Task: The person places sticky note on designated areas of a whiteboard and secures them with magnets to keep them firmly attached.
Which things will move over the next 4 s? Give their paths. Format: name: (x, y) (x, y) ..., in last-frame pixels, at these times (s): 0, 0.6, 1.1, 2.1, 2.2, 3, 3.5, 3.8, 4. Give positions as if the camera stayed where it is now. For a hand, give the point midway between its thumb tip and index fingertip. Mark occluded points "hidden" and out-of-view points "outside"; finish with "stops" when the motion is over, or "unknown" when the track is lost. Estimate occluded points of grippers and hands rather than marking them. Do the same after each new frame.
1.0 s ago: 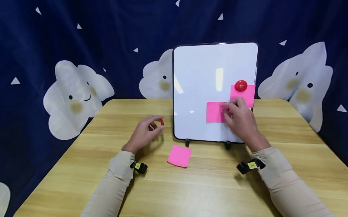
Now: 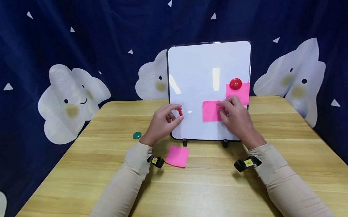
red round magnet: (180, 112) (192, 105) (199, 100) (210, 99) stops
left hand: (181, 113) (194, 105) (200, 100) (211, 99) (211, 99) (212, 101) (212, 102) (201, 110) (196, 116)

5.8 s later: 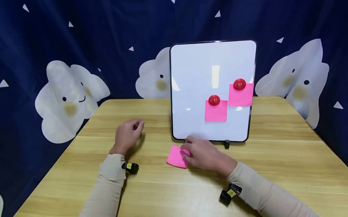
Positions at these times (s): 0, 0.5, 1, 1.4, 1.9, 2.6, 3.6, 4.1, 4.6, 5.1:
left hand: (142, 124) (137, 124) (137, 127) (139, 130) (138, 131) (138, 132) stops

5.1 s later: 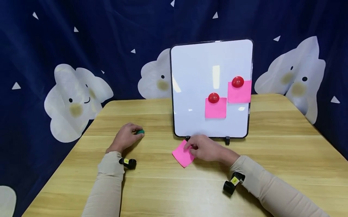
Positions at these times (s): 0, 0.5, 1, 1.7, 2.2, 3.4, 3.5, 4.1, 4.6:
green round magnet: (140, 132) (140, 132) (140, 132) (145, 129) (147, 129) (152, 123) stops
pink sticky note: (184, 154) (184, 154) (183, 154) (183, 150) (184, 148) (183, 134) (183, 131) (183, 120) (185, 108)
left hand: (141, 132) (141, 132) (141, 133) (145, 131) (148, 131) (152, 125) stops
right hand: (187, 152) (186, 154) (186, 153) (186, 148) (187, 145) (187, 132) (186, 130) (186, 119) (189, 106)

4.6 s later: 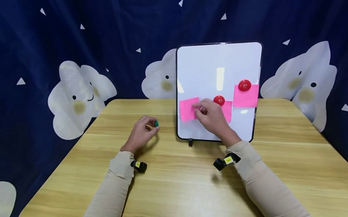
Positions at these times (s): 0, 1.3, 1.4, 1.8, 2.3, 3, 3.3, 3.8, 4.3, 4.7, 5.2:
green round magnet: (157, 124) (154, 119) (154, 119) (155, 119) (159, 109) (170, 98) (175, 97) (180, 92) (182, 92) (186, 91) (187, 90)
pink sticky note: (190, 110) (192, 99) stops
left hand: (157, 125) (154, 120) (155, 120) (156, 119) (161, 110) (172, 98) (176, 97) (182, 92) (185, 91) (189, 91) (190, 90)
right hand: (193, 109) (194, 100) stops

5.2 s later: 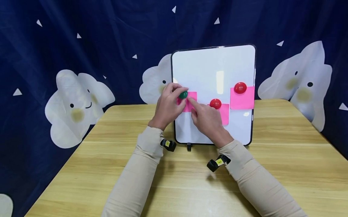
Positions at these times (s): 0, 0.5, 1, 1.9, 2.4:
left hand: (186, 94) (187, 91) (188, 92) (187, 93) (175, 104)
right hand: (188, 105) (189, 105) (190, 106) (190, 107) (206, 113)

